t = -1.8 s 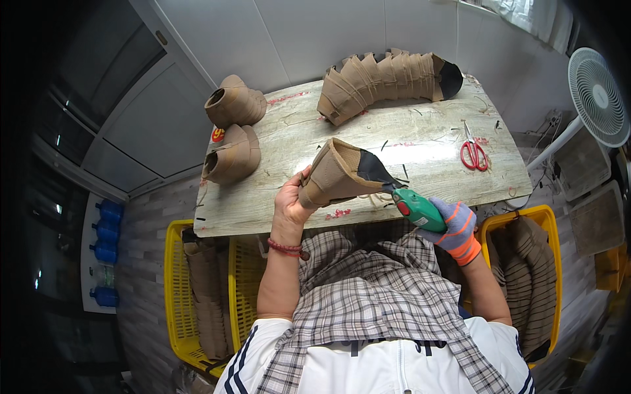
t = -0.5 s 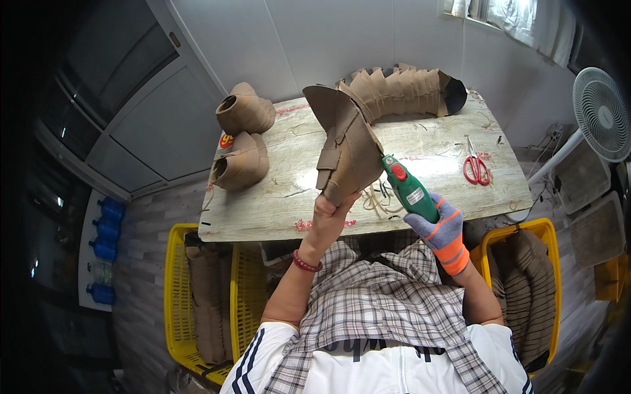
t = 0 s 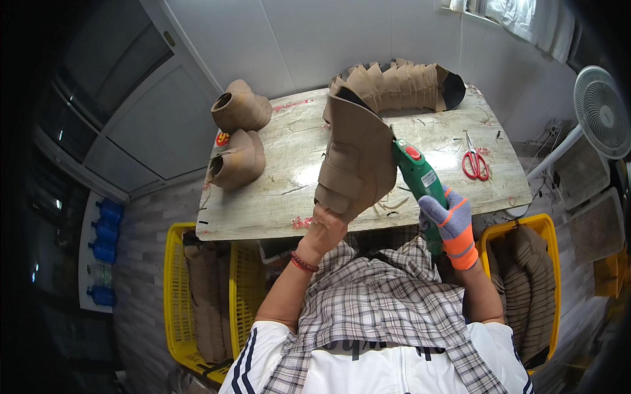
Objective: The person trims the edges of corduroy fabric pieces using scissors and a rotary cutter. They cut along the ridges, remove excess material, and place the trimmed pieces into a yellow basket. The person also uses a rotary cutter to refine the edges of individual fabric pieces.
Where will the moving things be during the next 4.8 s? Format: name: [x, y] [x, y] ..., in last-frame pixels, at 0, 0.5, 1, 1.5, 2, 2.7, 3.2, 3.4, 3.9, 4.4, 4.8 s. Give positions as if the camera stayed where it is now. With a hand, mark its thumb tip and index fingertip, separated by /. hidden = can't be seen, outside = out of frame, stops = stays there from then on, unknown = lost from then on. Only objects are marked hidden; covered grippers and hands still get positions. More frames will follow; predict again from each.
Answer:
green electric cutter: [421, 179] [453, 188] [456, 193] [448, 195] [428, 193] [430, 214] [419, 215] [415, 212] [403, 196] [412, 201] [411, 191]
brown fabric shoe upper: [355, 158] [205, 139] [240, 153] [228, 161] stops
brown fabric shoe upper: [343, 109] [343, 109] [343, 109] [343, 107] [304, 141] [345, 173] [356, 176] [354, 169] [338, 155] [340, 158] [350, 151]
left hand: [345, 213]/[355, 203] [206, 180]/[201, 179] [234, 164]/[223, 154] [347, 119]/[342, 119] [270, 150]/[282, 143] [299, 170]/[312, 165] [312, 171]/[327, 166] [309, 171]/[325, 163] [314, 184]/[318, 165] [317, 183]/[321, 167] [343, 195]/[345, 186]
right hand: [418, 199]/[420, 197] [455, 203]/[456, 210] [454, 205]/[456, 210] [445, 210]/[448, 208] [425, 211]/[437, 193] [431, 232]/[446, 204] [420, 235]/[436, 205] [412, 233]/[428, 204] [399, 223]/[412, 196] [409, 223]/[421, 198] [404, 215]/[418, 194]

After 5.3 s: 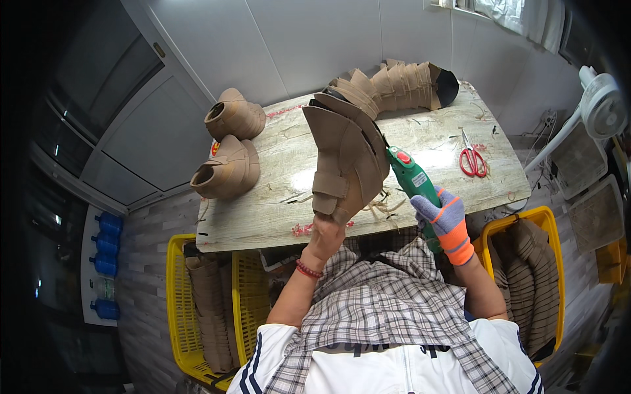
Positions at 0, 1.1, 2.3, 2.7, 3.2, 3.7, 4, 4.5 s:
green electric cutter: [415, 182] [440, 188] [429, 216] [417, 219] [402, 206] [405, 201] [410, 189] [420, 178]
brown fabric shoe upper: [347, 160] [194, 144] [219, 169] stops
brown fabric shoe upper: [355, 95] [355, 95] [344, 180] [352, 179] [333, 158] [345, 160] [346, 148] [357, 165]
left hand: [340, 218]/[347, 205] [184, 168]/[178, 161] [304, 175]/[311, 171] [312, 172]/[322, 167] [317, 180]/[317, 163] [341, 188]/[338, 173] [356, 197]/[356, 191] [339, 220]/[346, 212]
right hand: [411, 199]/[415, 197] [440, 202]/[443, 206] [430, 235]/[442, 206] [418, 239]/[431, 207] [399, 232]/[410, 202] [398, 226]/[411, 198] [403, 215]/[415, 196] [417, 197]/[418, 195]

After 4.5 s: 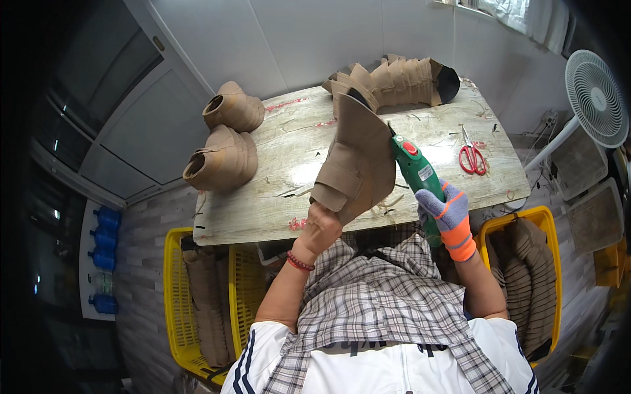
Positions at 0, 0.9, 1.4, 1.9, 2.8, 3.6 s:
green electric cutter: [419, 174] [445, 184] [451, 184] [442, 186] [416, 211] [401, 202]
brown fabric shoe upper: [356, 161] [225, 157] [215, 161] stops
brown fabric shoe upper: [352, 87] [352, 87] [352, 87] [324, 120] [333, 180] [328, 161]
left hand: [337, 216]/[344, 207] [222, 163]/[205, 151] [339, 131]/[338, 128] [304, 131]/[312, 127] [291, 180]/[299, 175] [296, 180]/[305, 165]
right hand: [416, 194]/[418, 191] [443, 204]/[445, 202] [447, 205]/[451, 201] [438, 205]/[447, 195] [418, 232]/[431, 201] [397, 228]/[410, 196]

